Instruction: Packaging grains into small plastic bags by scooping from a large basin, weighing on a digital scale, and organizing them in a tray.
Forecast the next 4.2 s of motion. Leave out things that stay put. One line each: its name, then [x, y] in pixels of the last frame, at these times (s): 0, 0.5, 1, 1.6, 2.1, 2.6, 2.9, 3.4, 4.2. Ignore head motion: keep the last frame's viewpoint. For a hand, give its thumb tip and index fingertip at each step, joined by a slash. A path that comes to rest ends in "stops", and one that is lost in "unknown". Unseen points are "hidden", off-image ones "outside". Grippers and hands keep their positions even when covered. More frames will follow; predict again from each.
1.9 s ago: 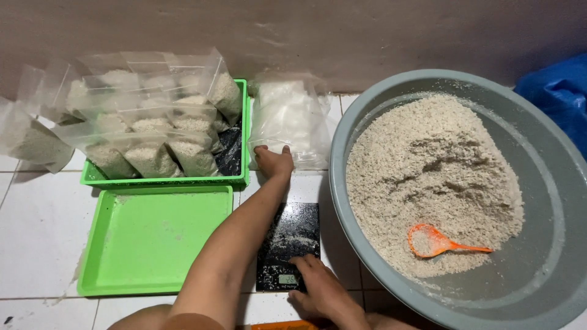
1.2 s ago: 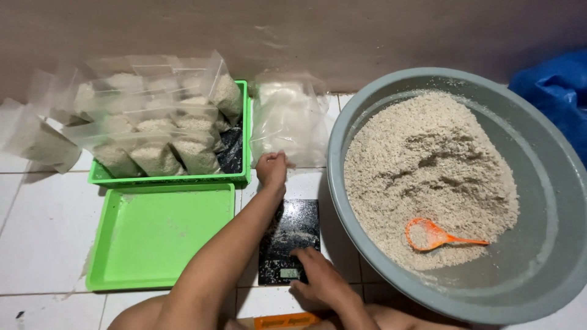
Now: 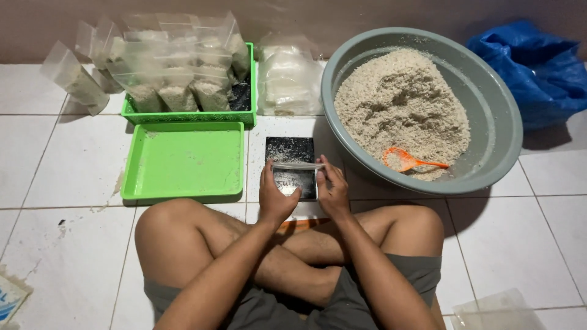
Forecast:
clear plastic zip bag: [295, 178] [292, 174] [290, 174] [297, 177] [297, 174] [297, 174] [297, 173] [295, 173] [284, 168]
left hand: [299, 188]/[272, 159] [305, 189]/[275, 158] [302, 184]/[275, 152] [315, 191]/[295, 164] [311, 191]/[298, 169] [311, 192]/[295, 171] [312, 195]/[295, 168] [303, 185]/[285, 159] [285, 167]/[271, 154]
right hand: [318, 173]/[319, 157] [311, 182]/[307, 163] [312, 188]/[304, 168] [319, 181]/[316, 166] [320, 181]/[319, 163] [322, 182]/[319, 163] [320, 182]/[318, 164] [311, 176]/[320, 158] [298, 201]/[307, 157]

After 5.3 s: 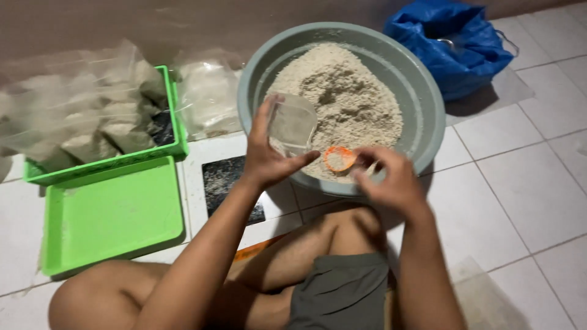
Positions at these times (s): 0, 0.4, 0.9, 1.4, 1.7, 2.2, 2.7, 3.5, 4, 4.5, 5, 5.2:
clear plastic zip bag: [292, 126] [298, 139] [301, 134] [305, 133] [323, 128] [333, 130] [332, 131] [328, 129] stops
orange plastic scoop: [341, 159] [342, 160] [349, 150] [348, 159] [375, 117] [341, 118] [378, 104] [360, 154] [366, 107] [383, 100] [344, 169] [353, 161]
left hand: [322, 156]/[278, 95] [319, 160]/[288, 120] [325, 159]/[290, 112] [324, 158]/[291, 114] [334, 157]/[306, 109] [340, 157]/[318, 107] [338, 159]/[314, 111] [339, 155]/[309, 108] [339, 157]/[298, 106] stops
right hand: [356, 176]/[357, 154] [365, 158]/[365, 147] [362, 149]/[364, 152] [365, 160]/[373, 168] [407, 131]/[404, 130] [354, 130]/[353, 135] [409, 115]/[412, 123] [380, 154]/[384, 156] [399, 120]/[396, 117] [414, 111]/[418, 116] [346, 160]/[352, 156] [363, 156]/[367, 157]

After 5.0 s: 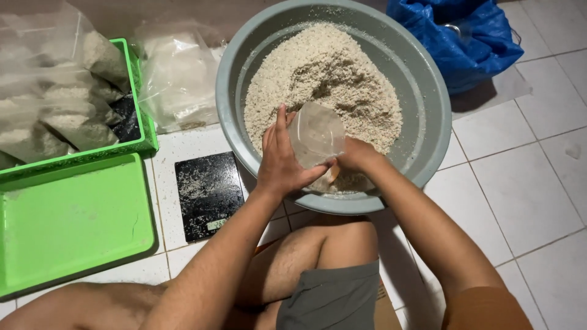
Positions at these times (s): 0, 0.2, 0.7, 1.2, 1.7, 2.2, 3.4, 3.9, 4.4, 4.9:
orange plastic scoop: [331, 171] [342, 165] [391, 121] [324, 127] [362, 138] [337, 174] [360, 103] [338, 163] [345, 163] [370, 118]
right hand: [334, 162]/[340, 156] [354, 161]/[357, 161] [433, 138]/[437, 130] [352, 141]/[356, 145] [370, 137]/[383, 138] [353, 168]/[355, 172] [397, 123]/[403, 133] [356, 160]/[358, 157] [367, 163]/[368, 164] [414, 139]/[413, 125]

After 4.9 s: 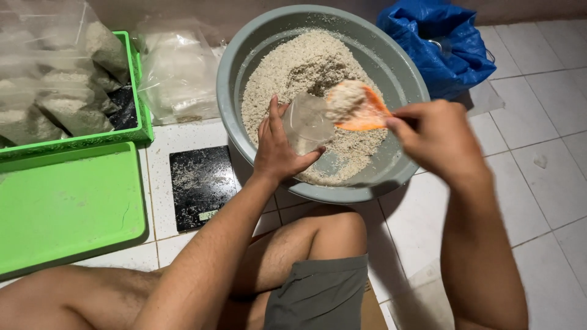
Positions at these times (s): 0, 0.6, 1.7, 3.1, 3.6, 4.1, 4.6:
orange plastic scoop: [358, 107] [368, 87] [367, 109] [319, 158] [363, 104] [311, 109] [343, 135]
left hand: [325, 151]/[274, 97] [322, 145]/[271, 98] [322, 145]/[270, 94] [318, 142]/[266, 95] stops
right hand: [396, 126]/[395, 115] [400, 106]/[402, 107] [403, 126]/[403, 118] [332, 155]/[334, 157] [398, 120]/[399, 111] [336, 122]/[341, 124] [356, 131]/[363, 131]

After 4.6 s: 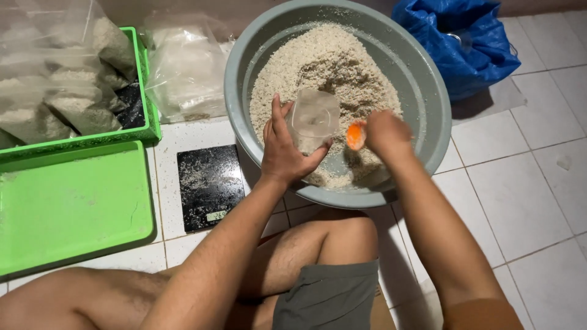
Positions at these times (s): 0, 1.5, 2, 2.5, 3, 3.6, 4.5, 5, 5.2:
orange plastic scoop: [356, 135] [327, 107] [361, 128] [340, 144] [374, 98] [361, 96] [369, 123] [353, 99] [388, 105]
right hand: [370, 131]/[377, 132] [357, 125]/[362, 125] [378, 131]/[384, 129] [358, 146]/[359, 145] [420, 116]/[419, 101] [397, 114]/[402, 121] [398, 136]/[396, 131] [394, 117]/[389, 102] [429, 126]/[428, 118]

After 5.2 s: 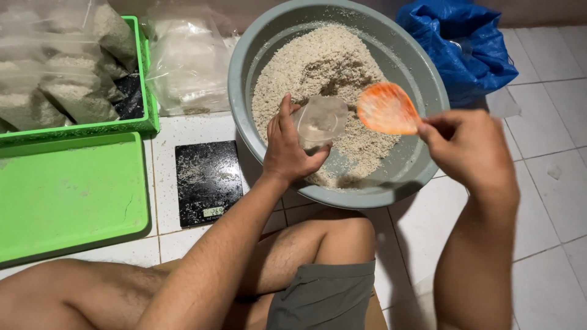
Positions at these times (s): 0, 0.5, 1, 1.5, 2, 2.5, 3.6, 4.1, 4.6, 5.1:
clear plastic zip bag: [320, 122] [318, 123] [334, 124] [204, 171] [187, 189] [193, 188] stops
orange plastic scoop: [389, 110] [330, 171] [330, 171] [330, 171] [330, 171] [330, 171] [339, 162] [344, 174] [347, 138] [234, 148]
left hand: [326, 145]/[288, 94] [325, 145]/[288, 97] [306, 126]/[279, 97] [181, 149]/[187, 142] [175, 196]/[175, 191] [163, 198]/[166, 187] [148, 223]/[146, 200] [155, 213]/[150, 189] [163, 183]/[175, 168] [179, 199]/[185, 188]
right hand: [428, 133]/[427, 125] [343, 146]/[352, 118] [381, 118]/[370, 117] [272, 152]/[264, 150] [224, 183]/[210, 178] [240, 186]/[237, 162] [365, 156]/[357, 160] [370, 172]/[367, 168] [373, 158]/[374, 156] [252, 174]/[251, 165]

